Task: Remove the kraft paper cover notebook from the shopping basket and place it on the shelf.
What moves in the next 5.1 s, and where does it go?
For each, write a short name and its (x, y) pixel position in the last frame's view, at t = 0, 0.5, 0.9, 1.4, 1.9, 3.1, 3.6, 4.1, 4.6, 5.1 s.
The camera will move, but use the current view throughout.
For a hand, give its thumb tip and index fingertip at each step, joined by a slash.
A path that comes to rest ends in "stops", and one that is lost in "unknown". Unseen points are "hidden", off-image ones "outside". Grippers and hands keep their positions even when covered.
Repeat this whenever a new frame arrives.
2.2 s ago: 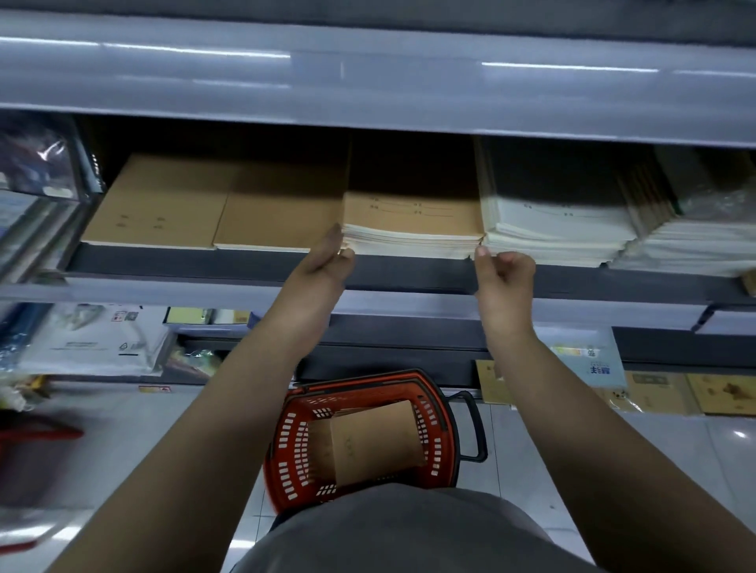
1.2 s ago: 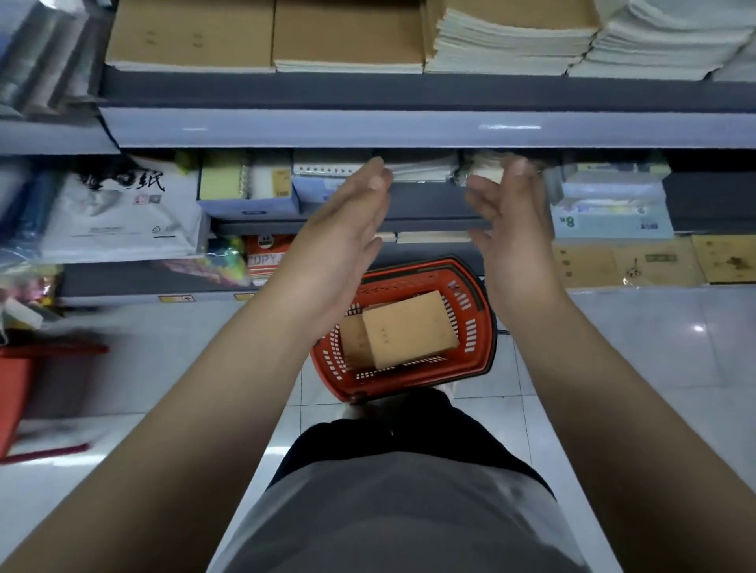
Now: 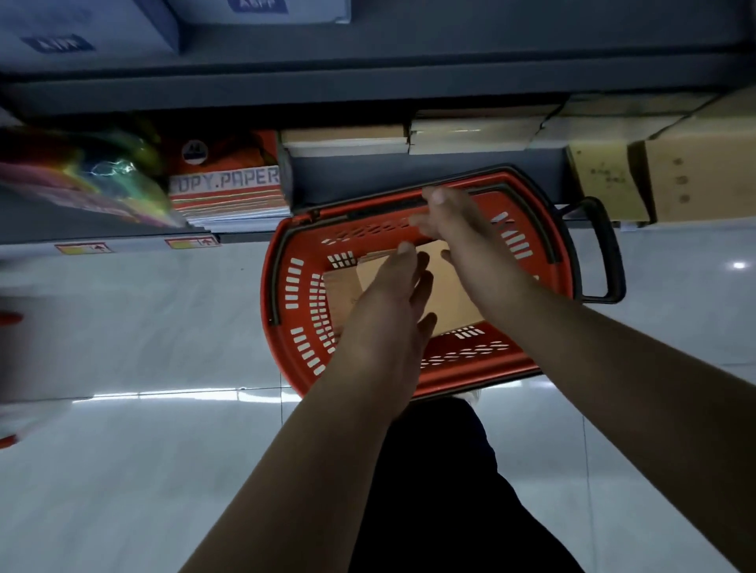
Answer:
kraft notebook with printed title: (439, 293) (439, 293) (427, 292) (429, 290) (420, 286) (385, 289) (344, 247) (325, 154) hidden hidden
left hand: (409, 243)/(420, 238) (400, 296)/(416, 303) (410, 326)/(422, 344) (414, 323)/(420, 332) (421, 295)/(421, 294) (349, 282)/(357, 281) (269, 258)/(282, 233) (126, 211)/(111, 33) unknown
right hand: (432, 189)/(418, 187) (400, 242)/(400, 233) (408, 268)/(415, 248) (430, 275)/(432, 231) (434, 273)/(431, 233) (449, 249)/(447, 253) (455, 265)/(431, 245) (584, 244)/(514, 185) unknown

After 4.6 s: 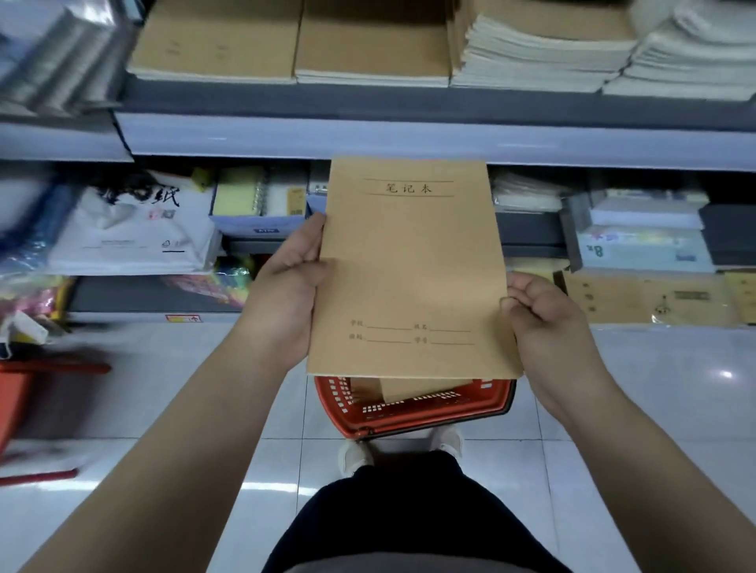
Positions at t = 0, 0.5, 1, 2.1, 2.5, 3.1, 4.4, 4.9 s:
kraft notebook with printed title: (412, 265) (457, 203) (490, 160) (596, 34) (592, 37) (583, 43) outside outside
left hand: (331, 275)/(350, 220) (341, 224)/(356, 152) (348, 184)/(361, 93) (487, 67)/(515, 5) (491, 102)/(530, 24) (552, 134)/(517, 40) (501, 55)/(482, 15) (498, 26)/outside
right hand: (506, 301)/(486, 276) (577, 280)/(554, 245) (641, 258)/(617, 216) (695, 129)/(672, 91) (677, 112)/(654, 85) (658, 91)/(657, 75) (639, 69)/(652, 71) (629, 47)/(625, 69)

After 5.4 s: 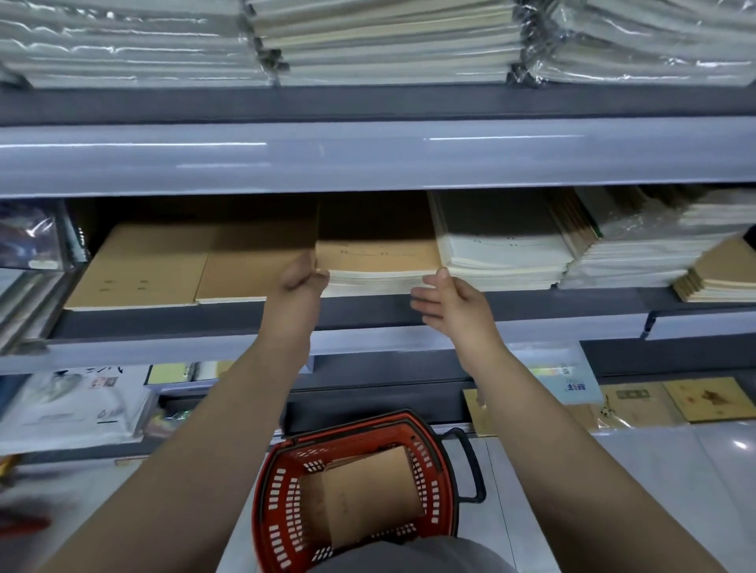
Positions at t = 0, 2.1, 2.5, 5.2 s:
kraft notebook with printed title: (370, 495) (370, 495) (370, 495) (343, 476)
left hand: (325, 274)/(325, 255) (343, 505)/(335, 466) (343, 497)/(350, 492) (318, 490)/(324, 482)
right hand: (440, 270)/(421, 280) (360, 444)/(354, 444) (360, 457)/(357, 459) (373, 484)/(373, 472)

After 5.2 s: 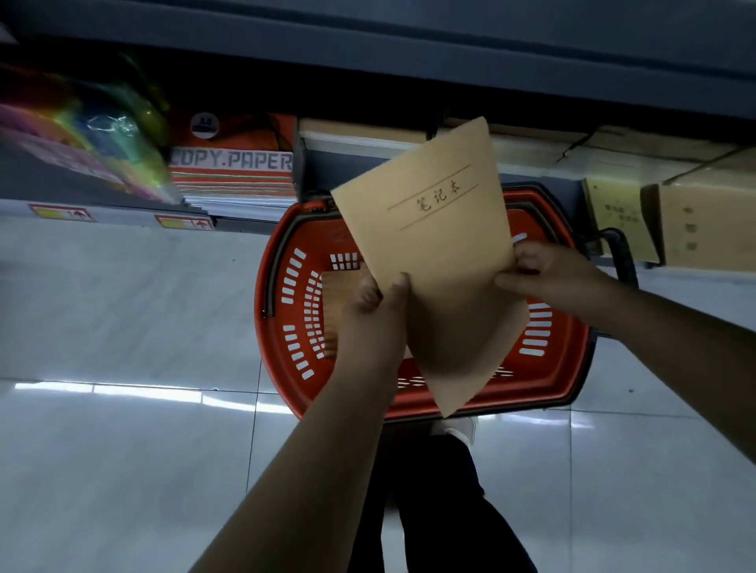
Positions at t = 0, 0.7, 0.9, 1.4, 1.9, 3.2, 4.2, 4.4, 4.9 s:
kraft notebook with printed title: (435, 262) (555, 190) (699, 119) hidden hidden hidden hidden hidden hidden
left hand: (403, 271)/(416, 258) (367, 155)/(402, 133) (389, 69)/outside unknown
right hand: (490, 284)/(486, 266) (674, 263)/(647, 203) outside unknown

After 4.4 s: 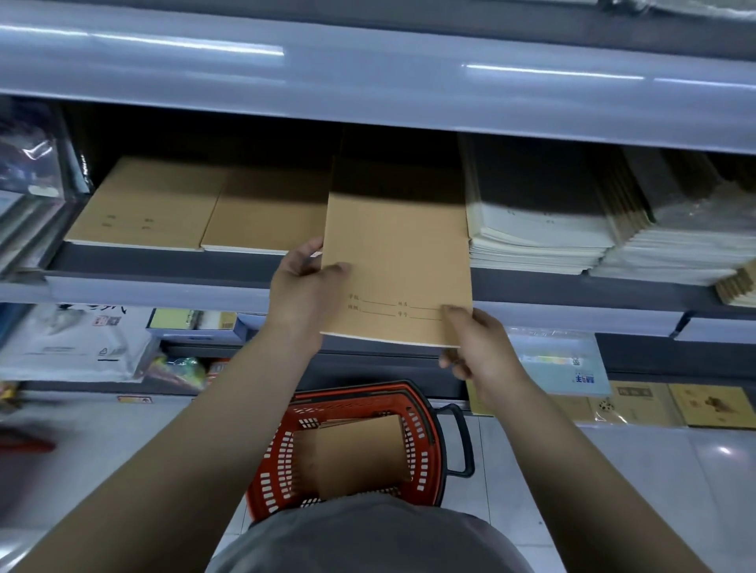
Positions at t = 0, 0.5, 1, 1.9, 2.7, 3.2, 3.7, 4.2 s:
kraft notebook with printed title: (398, 250) (405, 215) (404, 205) (402, 192) (402, 192) hidden hidden hidden
left hand: (345, 265)/(333, 238) (377, 286)/(364, 240) (355, 243)/(345, 212) (341, 235)/(361, 230) (237, 354)/(276, 334) (253, 395)/(279, 379) (258, 476)/(303, 433) (320, 426)/(331, 421)
right hand: (447, 309)/(440, 317) (457, 283)/(453, 277) (450, 253)/(445, 257) (446, 233)/(428, 249) (363, 348)/(337, 322) (351, 395)/(330, 372) (350, 404)/(338, 388) (350, 407)/(344, 397)

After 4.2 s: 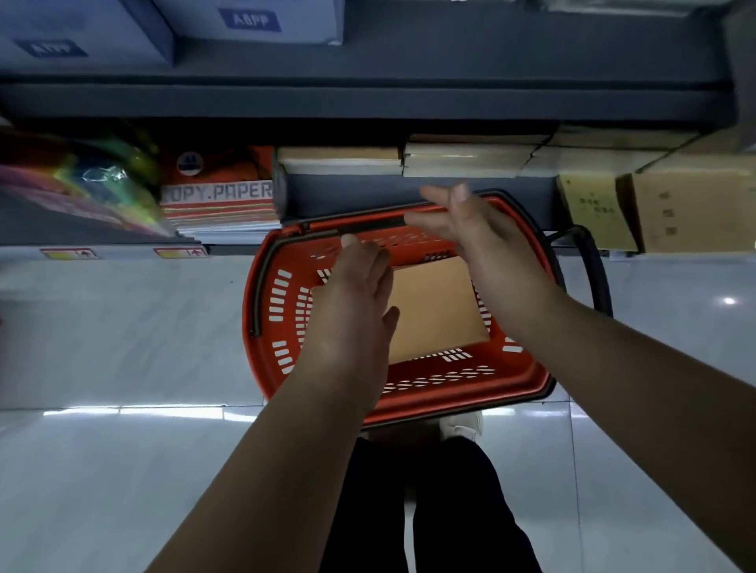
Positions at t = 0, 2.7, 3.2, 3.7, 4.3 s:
plain kraft notebook: (419, 311) (409, 313) (406, 301) (401, 306) (407, 313)
right hand: (464, 178)/(423, 184) (416, 315)/(406, 265) (413, 302)/(405, 263) (400, 260)/(407, 271) (451, 247)/(444, 247)

